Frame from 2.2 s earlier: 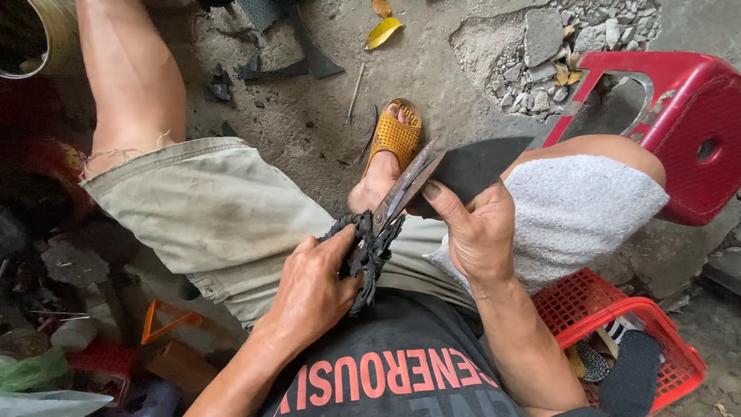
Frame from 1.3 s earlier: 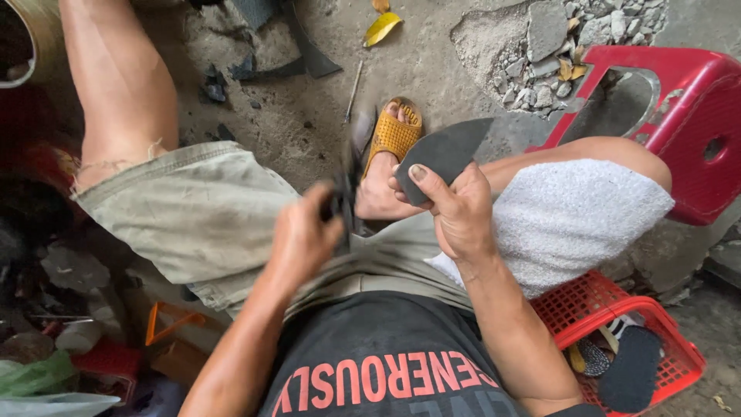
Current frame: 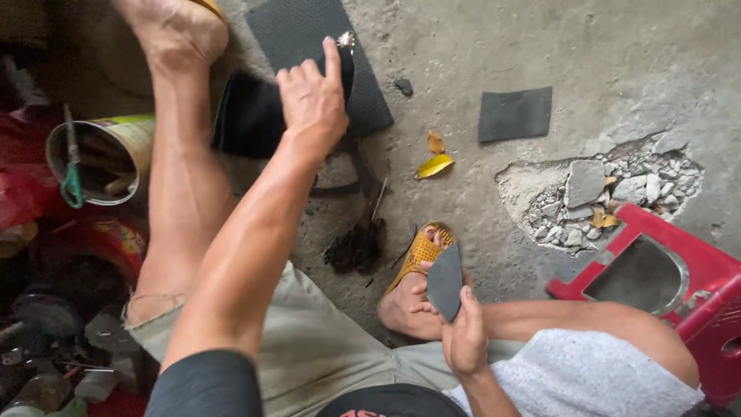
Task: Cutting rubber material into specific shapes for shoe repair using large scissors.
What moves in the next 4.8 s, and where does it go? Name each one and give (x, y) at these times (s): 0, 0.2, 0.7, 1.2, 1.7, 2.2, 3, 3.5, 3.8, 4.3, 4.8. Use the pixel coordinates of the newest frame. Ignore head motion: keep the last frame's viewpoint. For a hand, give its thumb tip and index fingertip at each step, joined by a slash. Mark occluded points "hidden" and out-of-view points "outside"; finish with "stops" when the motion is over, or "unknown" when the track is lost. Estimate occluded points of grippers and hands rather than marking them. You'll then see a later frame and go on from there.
pointed textured rubber sole piece: (446, 281) (455, 300) outside outside outside outside outside outside outside outside outside
black high-heeled ankle boot: (276, 107) (346, 180) outside outside outside outside outside outside outside outside outside
left hand: (334, 108)/(328, 39) (359, 224)/(347, 126) outside/(393, 395) outside outside outside outside outside outside/(453, 411) outside outside
right hand: (465, 288)/(434, 263) (461, 317)/(462, 273) outside outside outside outside outside outside outside outside outside

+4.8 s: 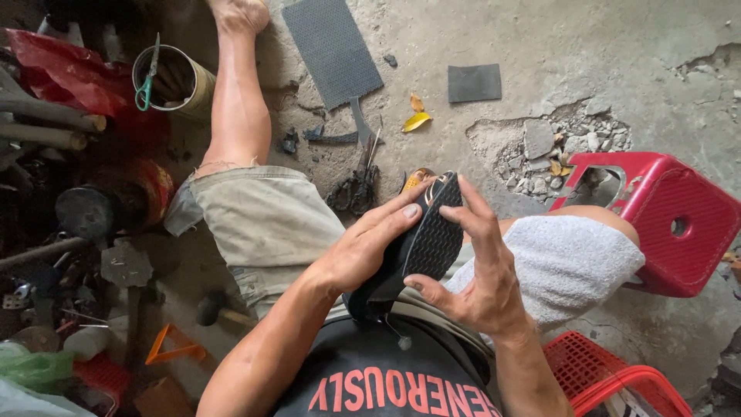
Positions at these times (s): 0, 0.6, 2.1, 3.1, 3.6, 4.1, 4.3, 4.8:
pointed textured rubber sole piece: (435, 235) (438, 261) (422, 235) (365, 208) (355, 210) (359, 215) (387, 218) (393, 229)
black high-heeled ankle boot: (397, 255) (411, 249) (396, 221) (397, 226) (401, 228) (389, 224) (374, 222) (379, 229)
left hand: (415, 210)/(436, 183) (419, 254)/(440, 217) (414, 269)/(425, 207) (357, 196)/(371, 178) (347, 195)/(366, 169) (354, 210)/(358, 183) (384, 224)/(384, 191) (398, 222)/(401, 195)
right hand: (409, 280)/(445, 210) (397, 302)/(446, 262) (391, 275)/(421, 247) (402, 281)/(445, 206) (387, 268)/(408, 194) (378, 261)/(413, 199) (387, 261)/(400, 226) (390, 270)/(396, 211)

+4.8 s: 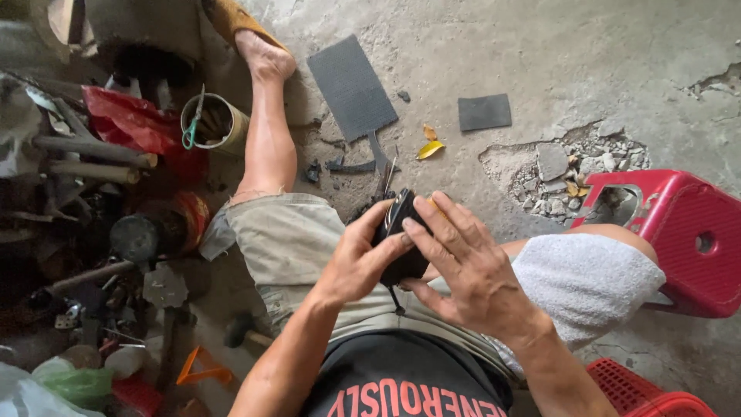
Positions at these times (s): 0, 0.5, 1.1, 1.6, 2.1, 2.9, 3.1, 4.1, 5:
pointed textured rubber sole piece: (405, 241) (408, 230) (415, 233) (419, 239) (412, 244) (407, 224) (404, 205) (412, 204) (425, 227)
black high-heeled ankle boot: (393, 241) (382, 244) (394, 235) (392, 221) (410, 252) (458, 274) (442, 235) (445, 193) (465, 225)
left hand: (409, 234)/(412, 211) (392, 207)/(415, 186) (396, 224)/(411, 190) (404, 241)/(412, 198) (404, 242)/(393, 195) (388, 208)/(391, 189) (387, 195)/(391, 185) (401, 208)/(402, 191) (417, 215)/(424, 194)
right hand: (404, 280)/(406, 223) (404, 261)/(407, 194) (408, 267)/(422, 218) (406, 267)/(422, 227) (406, 277)/(407, 219) (419, 267)/(449, 201) (418, 234)/(439, 183) (420, 239)/(425, 197) (428, 265)/(443, 203)

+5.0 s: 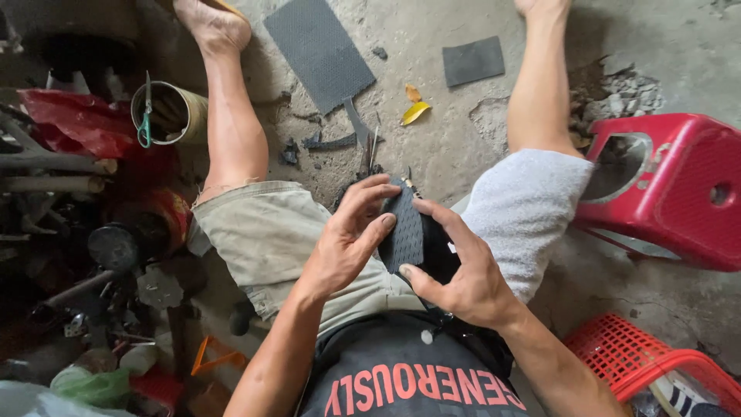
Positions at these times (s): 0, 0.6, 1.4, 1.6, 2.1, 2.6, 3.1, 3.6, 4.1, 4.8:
pointed textured rubber sole piece: (402, 228) (421, 211) (375, 126) (339, 126) (343, 133) (349, 126) (342, 141) (374, 161) (402, 185) (415, 180)
black high-heeled ankle boot: (435, 243) (479, 319) (422, 100) (453, 81) (420, 87) (363, 166) stops
small rectangular rubber sheet: (472, 61) (472, 61) (472, 61) (472, 61) (472, 61) (482, 67) (451, 74) (432, 129) (412, 170) (423, 170)
left hand: (391, 215)/(399, 189) (415, 230)/(421, 213) (389, 141)/(372, 119) (350, 127)/(332, 121) (356, 135)/(331, 130) (366, 130)/(338, 123) (367, 144)/(334, 143) (404, 191)/(356, 143) (401, 216)/(359, 153) (396, 232)/(381, 190)
right hand: (408, 269)/(419, 200) (415, 258)/(454, 203) (399, 167)/(405, 114) (434, 134)/(437, 98) (414, 113)/(426, 98) (459, 87)/(448, 44) (471, 78)/(480, 77) (435, 174)/(434, 158) (452, 185)/(433, 161) (457, 197)/(454, 154)

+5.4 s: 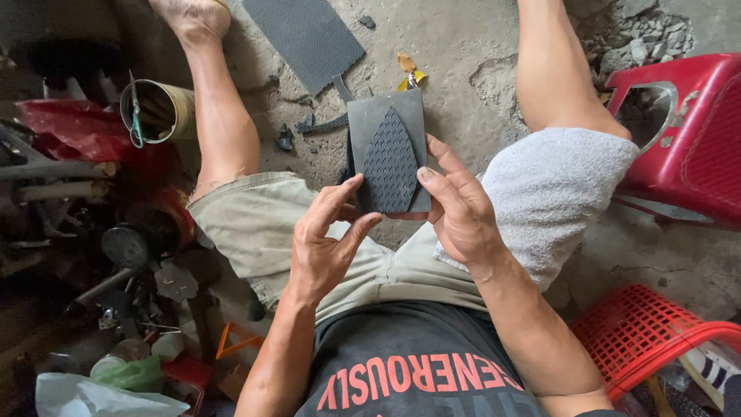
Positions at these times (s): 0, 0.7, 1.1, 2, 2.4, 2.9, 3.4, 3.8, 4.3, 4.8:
pointed textured rubber sole piece: (390, 162) (388, 162) (386, 163) (380, 166) (377, 166) (381, 164) (383, 167) (392, 168) (390, 165) (493, 83)
small rectangular rubber sheet: (388, 151) (386, 153) (384, 153) (379, 156) (377, 156) (381, 153) (383, 158) (392, 151) (392, 147) (504, 52)
left hand: (375, 216)/(357, 176) (367, 214)/(344, 172) (360, 209)/(349, 180) (359, 209)/(347, 182) (365, 213)/(335, 173) (366, 208)/(350, 176) (366, 205)/(353, 175) (368, 217)/(346, 176) (368, 197)/(365, 187) (316, 117)/(322, 119)
right hand: (425, 170)/(414, 134) (412, 169)/(405, 141) (408, 173)/(405, 141) (398, 180)/(399, 142) (394, 182)/(397, 142) (392, 183)/(399, 142) (398, 183)/(400, 150) (407, 186)/(411, 147) (410, 184)/(412, 155) (490, 113)/(508, 50)

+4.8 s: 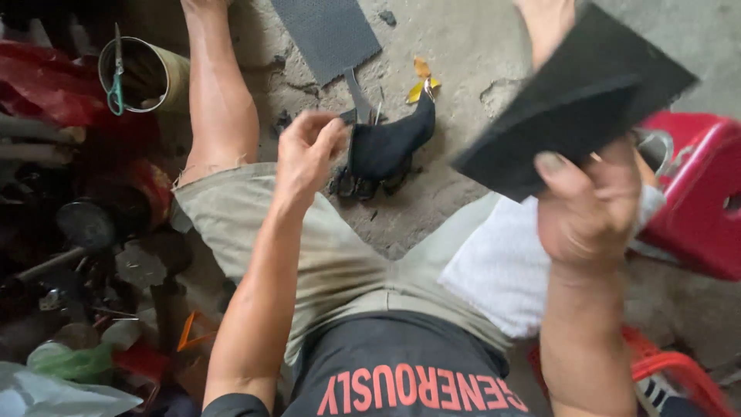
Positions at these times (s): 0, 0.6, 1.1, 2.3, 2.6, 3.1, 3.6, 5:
pointed textured rubber sole piece: (553, 131) (555, 96) (538, 106) (454, 160) (442, 214) (450, 260) (454, 264) (485, 235)
black high-heeled ankle boot: (391, 139) (422, 106) outside (326, 11) stops
small rectangular rubber sheet: (575, 104) (567, 76) (554, 88) (462, 149) (449, 200) (454, 244) (449, 249) (503, 220)
thin pen with blue tip: (379, 112) (379, 112) (379, 112) (342, 50) (432, 207) (441, 274) (456, 279) (435, 294)
left hand: (339, 121)/(343, 123) (394, 135)/(380, 136) (307, 20)/(302, 14) (334, 39)/(338, 28) (423, 228)/(430, 196) (460, 280)/(456, 252) (476, 278)/(484, 260) (449, 283)/(455, 274)
right hand: (545, 160)/(575, 101) (562, 106)/(570, 76) (553, 113)/(562, 73) (470, 164)/(474, 147) (453, 221)/(450, 184) (460, 268)/(457, 232) (462, 272)/(454, 227) (496, 243)/(507, 203)

